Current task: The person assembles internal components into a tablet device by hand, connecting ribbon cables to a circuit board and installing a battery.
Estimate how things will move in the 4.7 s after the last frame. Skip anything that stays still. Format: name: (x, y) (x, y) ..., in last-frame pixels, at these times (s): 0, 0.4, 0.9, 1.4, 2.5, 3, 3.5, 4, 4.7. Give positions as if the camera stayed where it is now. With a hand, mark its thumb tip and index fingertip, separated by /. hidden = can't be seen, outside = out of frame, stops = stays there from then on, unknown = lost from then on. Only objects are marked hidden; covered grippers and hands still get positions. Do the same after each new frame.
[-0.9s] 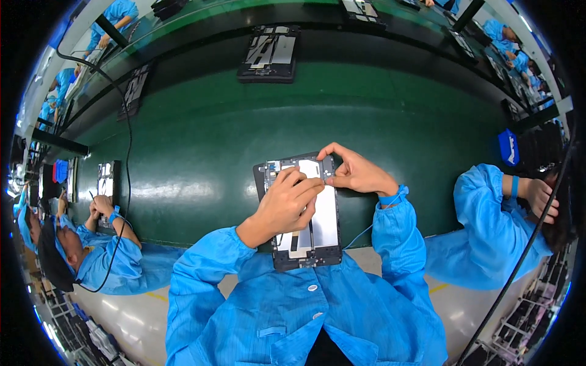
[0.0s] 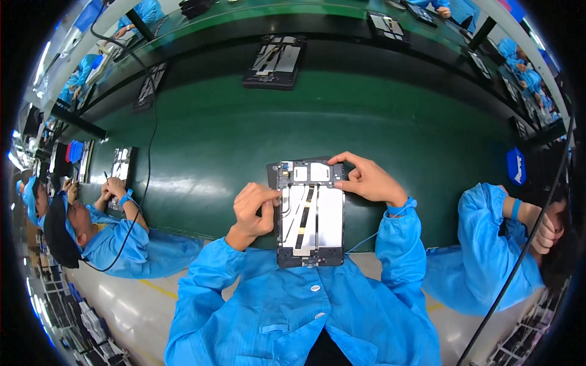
left hand: (269, 199)/(279, 193) (267, 216)/(277, 208) (271, 218)/(282, 209) (271, 219)/(282, 209) (272, 238)/(282, 227) (273, 245)/(280, 233) (273, 235)/(280, 224) (271, 224)/(281, 215) (270, 222)/(280, 213)
right hand: (340, 186)/(332, 166) (300, 191)/(290, 183) (290, 198)/(287, 192) (290, 199)/(286, 192) (303, 200)/(300, 195) (302, 198)/(299, 194) (294, 193)/(296, 191) stops

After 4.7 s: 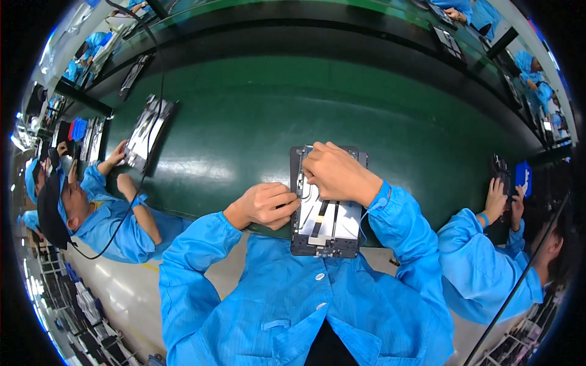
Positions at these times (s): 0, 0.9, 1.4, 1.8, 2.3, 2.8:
left hand: (285, 210)/(297, 201) (288, 208)/(297, 204) (286, 203)/(298, 192) (291, 193)/(301, 185) (287, 184)/(300, 172) (291, 186)/(303, 172)
right hand: (314, 180)/(315, 177) (308, 179)/(311, 176) (308, 174)/(312, 171) (310, 170)/(312, 167) (316, 165)/(315, 163) (319, 165)/(320, 161)

